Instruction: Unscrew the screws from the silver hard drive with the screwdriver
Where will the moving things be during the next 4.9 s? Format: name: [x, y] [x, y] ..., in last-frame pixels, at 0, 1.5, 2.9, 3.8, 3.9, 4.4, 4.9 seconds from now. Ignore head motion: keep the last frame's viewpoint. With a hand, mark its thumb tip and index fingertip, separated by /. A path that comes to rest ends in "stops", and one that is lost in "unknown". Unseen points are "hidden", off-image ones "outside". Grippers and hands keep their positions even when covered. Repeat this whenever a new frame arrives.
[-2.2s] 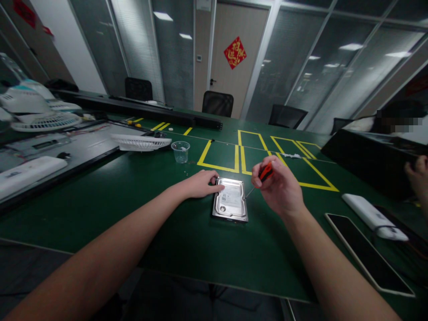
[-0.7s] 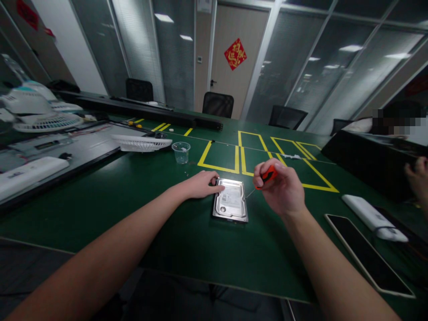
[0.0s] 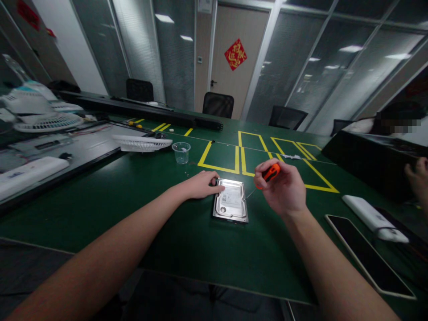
right hand: [279, 161]/[266, 170] [277, 160]/[269, 164] [274, 163]/[269, 166] [276, 163]/[268, 167] [274, 164]/[271, 166] [281, 161]/[268, 165] [271, 166]/[271, 164]

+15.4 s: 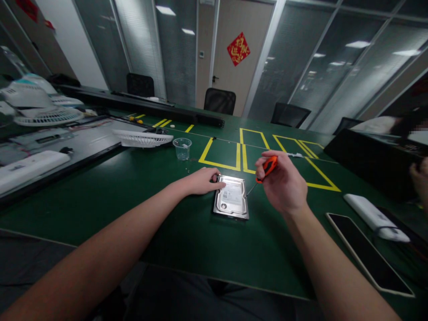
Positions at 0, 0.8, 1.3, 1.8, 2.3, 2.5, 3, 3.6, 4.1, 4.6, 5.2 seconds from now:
right hand: [280, 156]/[268, 156] [274, 159]/[269, 160] [281, 156]/[267, 156] [271, 160]/[273, 162] [281, 157]/[269, 159] [275, 160]/[269, 162] [275, 158]/[269, 157] [271, 161]/[274, 161] [280, 159]/[268, 160] [272, 159]/[272, 158] [279, 158]/[272, 161]

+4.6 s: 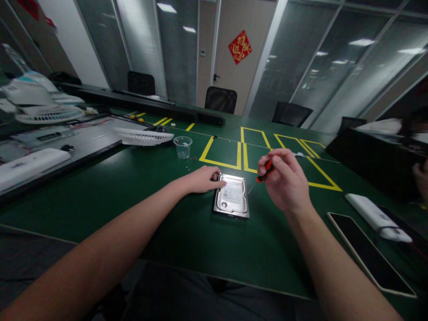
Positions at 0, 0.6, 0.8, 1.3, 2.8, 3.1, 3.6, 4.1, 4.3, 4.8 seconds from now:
right hand: [273, 158]/[274, 156] [280, 156]/[274, 159] [276, 158]/[278, 161] [276, 158]/[278, 157] [280, 158]/[272, 163] [276, 158]/[278, 163] [277, 158]/[276, 166] [289, 154]/[274, 163] [284, 156]/[273, 166] [277, 161]/[278, 167]

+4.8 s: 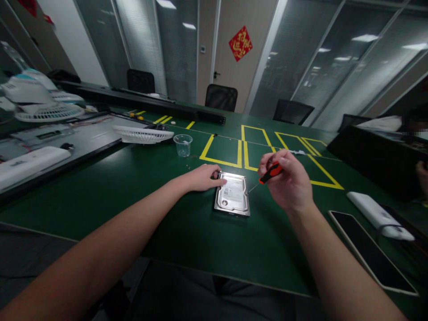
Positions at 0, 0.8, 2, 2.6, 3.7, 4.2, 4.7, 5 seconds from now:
right hand: [279, 158]/[279, 164] [290, 153]/[276, 166] [286, 151]/[270, 162] [273, 157]/[274, 163] [284, 151]/[268, 163] [278, 154]/[271, 165] [276, 156]/[273, 162] [277, 155]/[268, 164]

